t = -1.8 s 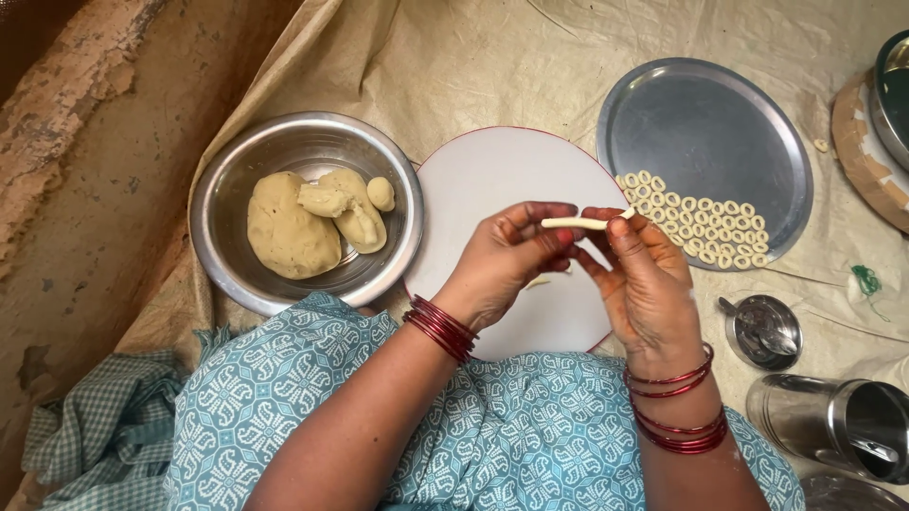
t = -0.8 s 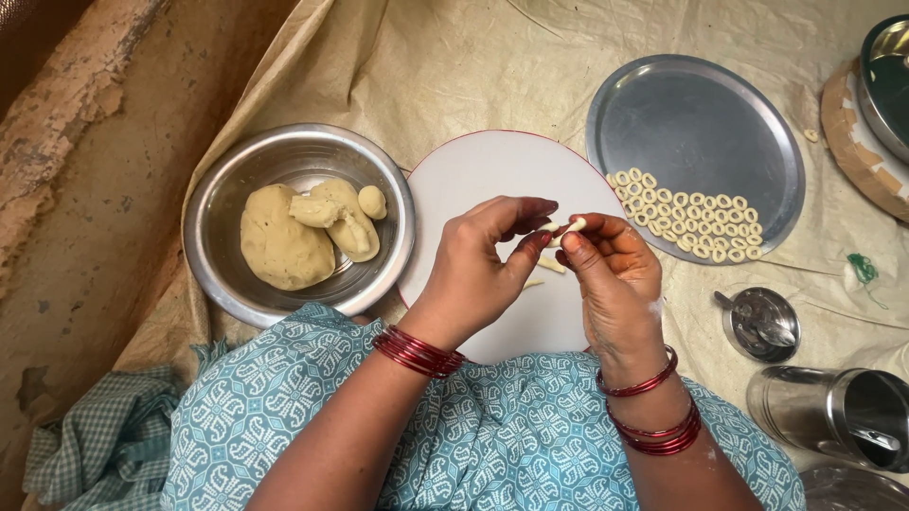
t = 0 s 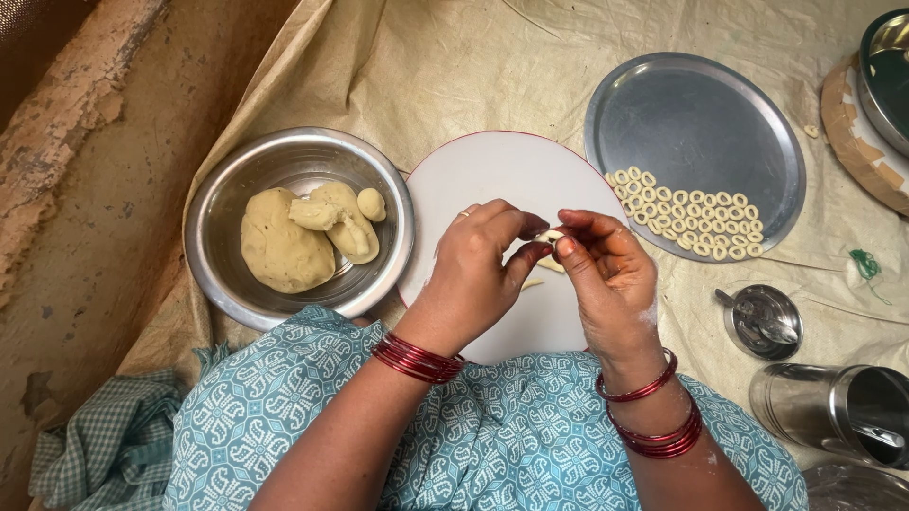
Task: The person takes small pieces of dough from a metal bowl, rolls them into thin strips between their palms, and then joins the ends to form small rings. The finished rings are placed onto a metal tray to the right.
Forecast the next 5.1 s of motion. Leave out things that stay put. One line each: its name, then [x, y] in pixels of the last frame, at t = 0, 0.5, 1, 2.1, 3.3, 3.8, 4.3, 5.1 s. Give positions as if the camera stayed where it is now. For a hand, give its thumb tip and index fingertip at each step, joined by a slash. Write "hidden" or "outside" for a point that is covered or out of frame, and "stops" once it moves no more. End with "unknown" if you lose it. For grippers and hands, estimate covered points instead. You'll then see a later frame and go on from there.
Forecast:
dough strip shaped into a ring: [552, 237] [554, 238] [543, 241] [540, 229] [531, 249] [684, 200] [677, 183] [665, 179]
left hand: [542, 249]/[541, 229] [531, 231]/[534, 207] [540, 241]/[539, 237] [531, 240]/[535, 236] [513, 212]/[507, 237] [521, 257]/[489, 217] [528, 274]/[498, 235] [520, 259]/[494, 240]
right hand: [563, 245]/[562, 220] [566, 244]/[585, 195] [560, 248]/[583, 196] [560, 243]/[572, 197] [548, 261]/[556, 220] [675, 208]/[693, 183] [686, 190]/[698, 161] [582, 262]/[578, 256]

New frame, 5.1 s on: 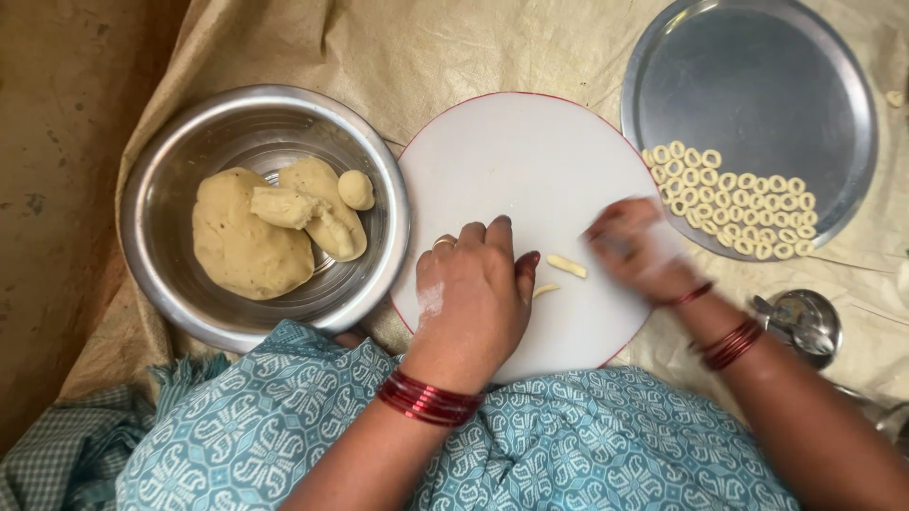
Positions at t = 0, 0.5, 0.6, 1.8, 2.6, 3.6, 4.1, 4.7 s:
thin dough piece shaped into a ring: [545, 290] hidden hidden [534, 243] [529, 233] [507, 279] [482, 263] hidden
short thick dough strip: [567, 265] [567, 265] [567, 265] [555, 233] [574, 221] [562, 279] hidden hidden
left hand: [531, 262]/[501, 235] [537, 240]/[512, 215] [552, 224]/[524, 205] [530, 234]/[532, 241] [523, 230]/[529, 232] [458, 184]/[534, 182] [393, 178]/[520, 150] [397, 192]/[509, 129]
right hand: [597, 244]/[593, 238] [589, 234]/[596, 217] [579, 240]/[587, 221] [562, 230]/[560, 213] [574, 219]/[577, 205] [524, 292]/[518, 269] [517, 304]/[494, 264] [487, 377]/[501, 250]

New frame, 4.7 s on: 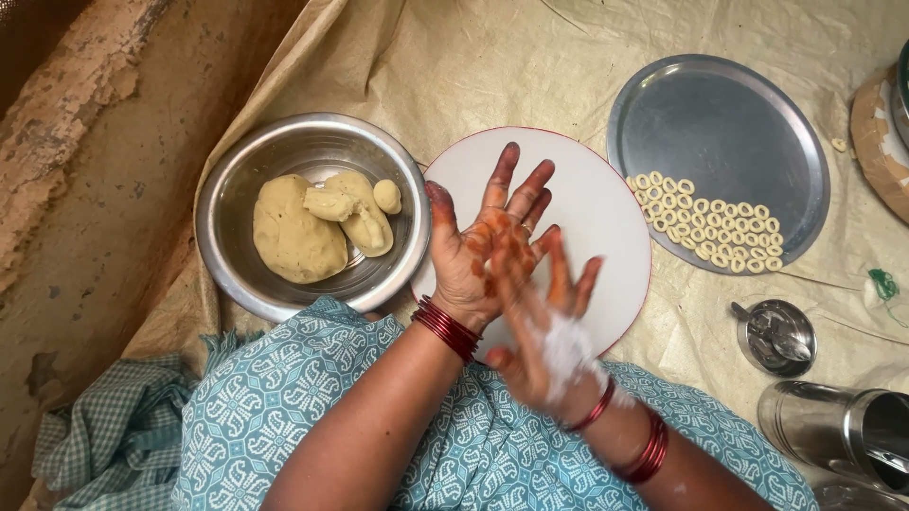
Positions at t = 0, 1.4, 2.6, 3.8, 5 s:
thin dough piece shaped into a ring: hidden [524, 263] hidden [553, 300] [584, 213]
left hand: [425, 192]/[516, 150] [452, 197]/[557, 166] [508, 231]/[580, 232] [488, 234]/[548, 219] [556, 214]/[571, 199]
right hand: [497, 342]/[510, 239] [509, 318]/[532, 246] [571, 253]/[600, 192] [572, 253]/[614, 190] [631, 222]/[619, 216]

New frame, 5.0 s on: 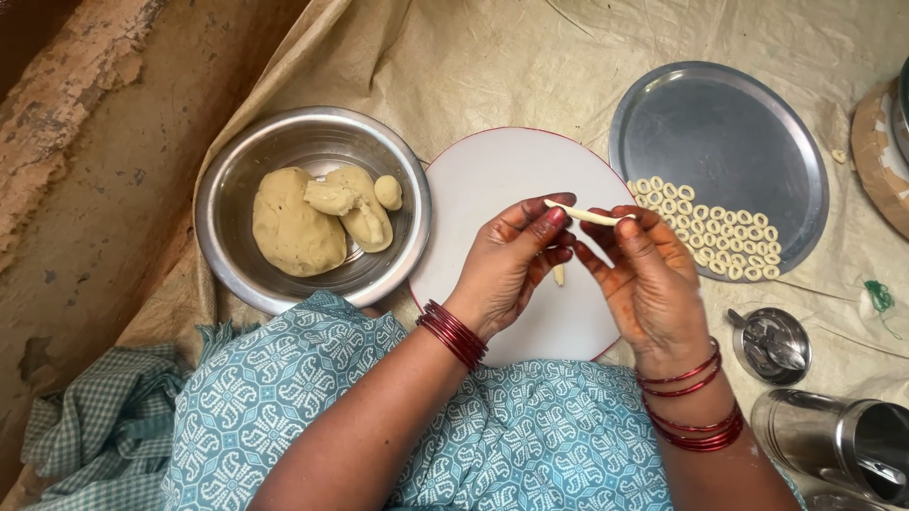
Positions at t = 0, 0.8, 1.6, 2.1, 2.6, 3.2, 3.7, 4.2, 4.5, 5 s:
thin dough piece shaped into a ring: [584, 214] [589, 232] [582, 229] [577, 237] [580, 233] [574, 230] [574, 233] [578, 231] [580, 229] [585, 225]
left hand: [556, 215]/[572, 200] [570, 242]/[580, 223] [552, 236]/[558, 209] [556, 250]/[551, 244] [555, 224]/[555, 234] [554, 229]/[555, 241] [557, 237]/[560, 239] [550, 231]/[560, 236] stops
right hand: [630, 225]/[619, 218] [597, 234]/[591, 226] [585, 241]/[603, 203] [578, 249]/[602, 200] [588, 241]/[610, 197] [575, 243]/[596, 201] [579, 242]/[597, 204] [583, 241]/[603, 202] stops

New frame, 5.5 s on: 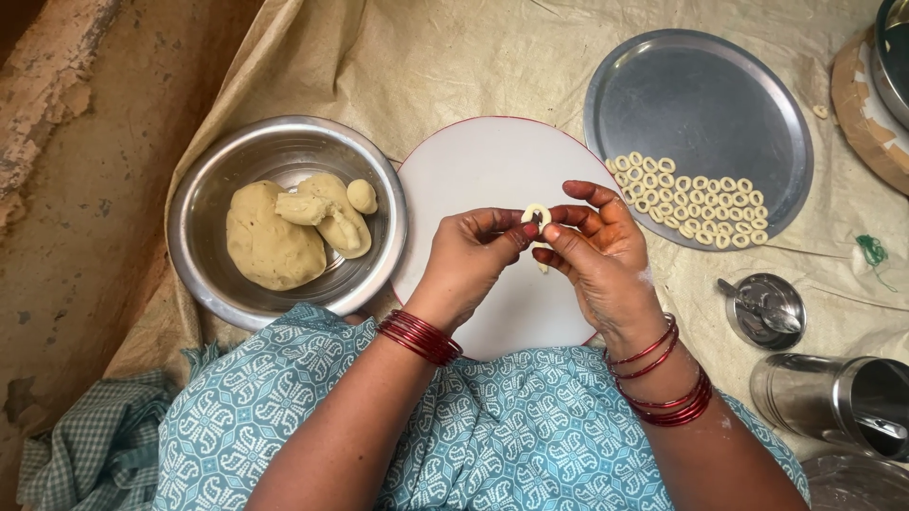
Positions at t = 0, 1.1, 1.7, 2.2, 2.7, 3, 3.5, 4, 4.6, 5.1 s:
thin dough piece shaped into a ring: [535, 219] [540, 220] [697, 174] [683, 162] stops
short thick dough strip: [543, 265] [543, 265] [543, 265] [543, 265] [543, 265] [543, 265] [543, 241] [548, 312] [535, 309] [533, 302]
left hand: [531, 230]/[535, 222] [534, 239]/[524, 196] [531, 244]/[524, 217] [538, 252]/[530, 227] [534, 243]/[528, 220] [510, 214]/[503, 191] [457, 178]/[527, 176] [490, 235]/[562, 217] [474, 252]/[510, 228] [496, 236]/[548, 210]
right hand: [555, 226]/[567, 189] [557, 232]/[568, 190] [703, 185]/[726, 166] [703, 181]/[715, 156] [714, 192]/[707, 169] [584, 235]/[591, 235] [549, 252]/[547, 241] [581, 249]/[600, 182] [552, 258]/[587, 199] [535, 255]/[559, 202]

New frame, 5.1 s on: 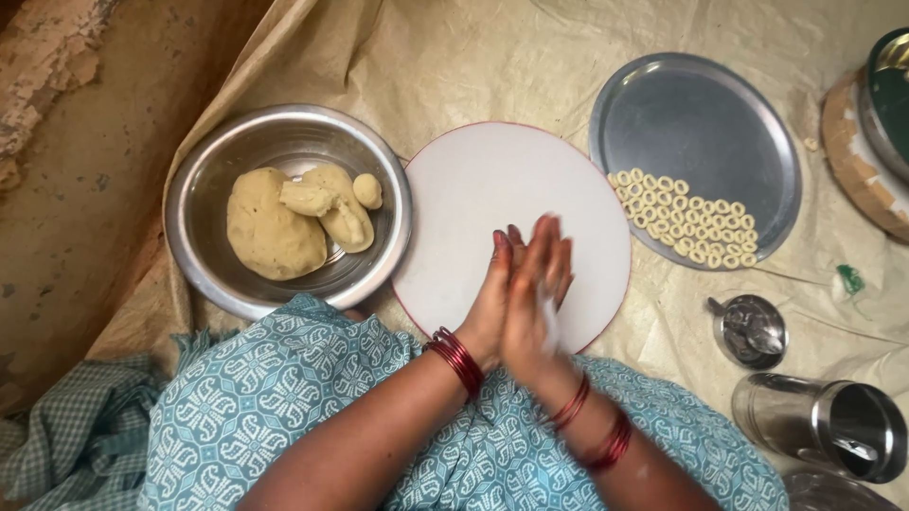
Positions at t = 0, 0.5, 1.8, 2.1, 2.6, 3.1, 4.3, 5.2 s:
short thick dough strip: [530, 308] [529, 302] [550, 293] [526, 289] [536, 286] [543, 290] [568, 297] [490, 336]
left hand: [499, 240]/[549, 219] [506, 241]/[556, 242] [470, 244]/[552, 225] [465, 235]/[558, 226] [482, 235]/[575, 227] [486, 244]/[560, 234] [496, 237]/[586, 230] [513, 254]/[572, 245]
right hand: [536, 263]/[561, 212] [535, 261]/[585, 203] [578, 242]/[615, 183] [557, 256]/[596, 194] [554, 254]/[605, 192] [584, 252]/[637, 190] [597, 240]/[646, 183] [516, 294]/[521, 223]

